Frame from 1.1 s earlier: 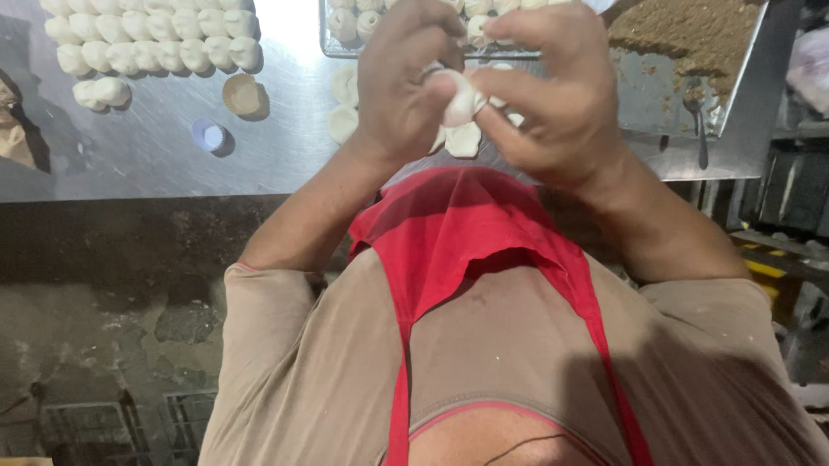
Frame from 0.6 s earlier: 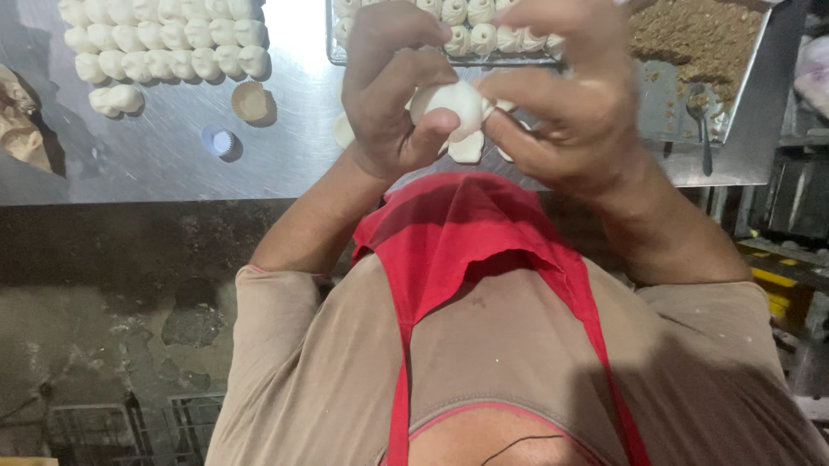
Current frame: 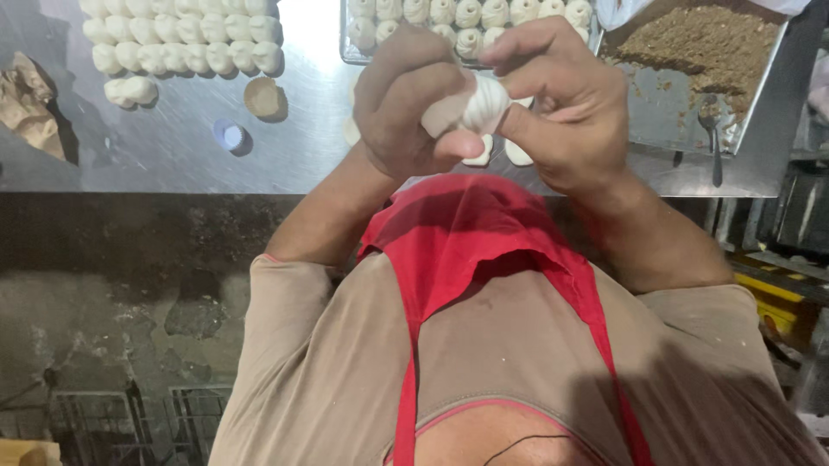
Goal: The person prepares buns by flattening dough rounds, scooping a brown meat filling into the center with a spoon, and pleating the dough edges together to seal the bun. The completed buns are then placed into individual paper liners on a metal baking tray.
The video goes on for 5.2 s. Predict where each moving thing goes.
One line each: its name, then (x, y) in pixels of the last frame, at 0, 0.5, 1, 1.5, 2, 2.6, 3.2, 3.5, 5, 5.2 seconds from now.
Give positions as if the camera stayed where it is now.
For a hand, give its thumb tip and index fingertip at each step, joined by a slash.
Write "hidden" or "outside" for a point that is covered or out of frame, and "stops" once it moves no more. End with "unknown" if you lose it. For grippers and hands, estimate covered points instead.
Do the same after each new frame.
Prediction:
pleated white bun: (471, 105) (449, 98) (439, 111) (416, 142) (470, 154) (472, 164) (476, 162) (476, 161) hidden (355, 138)
stack of bluish-white paper liners: (229, 136) (229, 136) (229, 136) (257, 128) (271, 124) (309, 81) (311, 74) hidden hidden hidden
left hand: (493, 155)/(464, 68) (492, 111)/(460, 65) (464, 115)/(441, 84) (355, 126)/(346, 111) (286, 137)/(284, 137) (323, 87)/(316, 84) (297, 69)/(296, 71) (288, 77)/(281, 76) (335, 161)/(332, 151) (337, 160)/(334, 147)
right hand: (490, 111)/(496, 95) (479, 95)/(490, 81) (457, 107)/(456, 86) (440, 145)/(431, 133) (486, 157)/(485, 145) stops

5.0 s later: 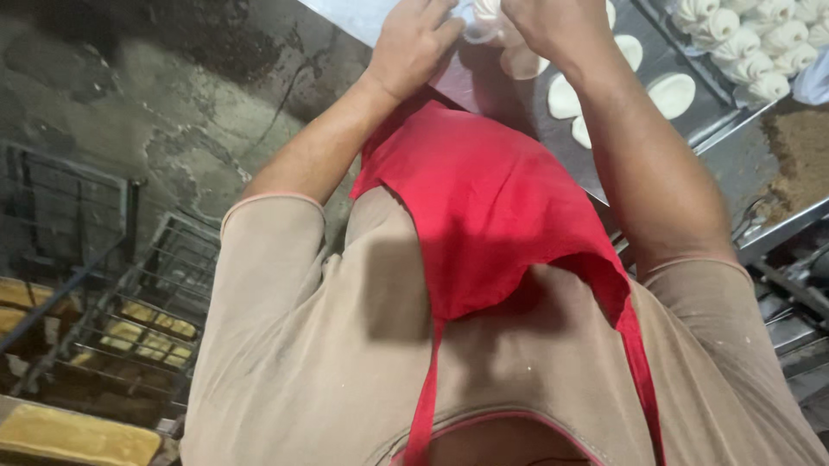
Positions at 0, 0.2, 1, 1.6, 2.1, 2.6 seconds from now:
pleated white bun: hidden (486, 23) (497, 8) (541, 47) (625, 61) (650, 62)
single white paper liner: (475, 28) (481, 37) hidden hidden (610, 77) hidden
left hand: (448, 42)/(455, 29) (452, 44)/(462, 26) outside (557, 51)/(555, 17) outside/(641, 21) outside/(652, 36)

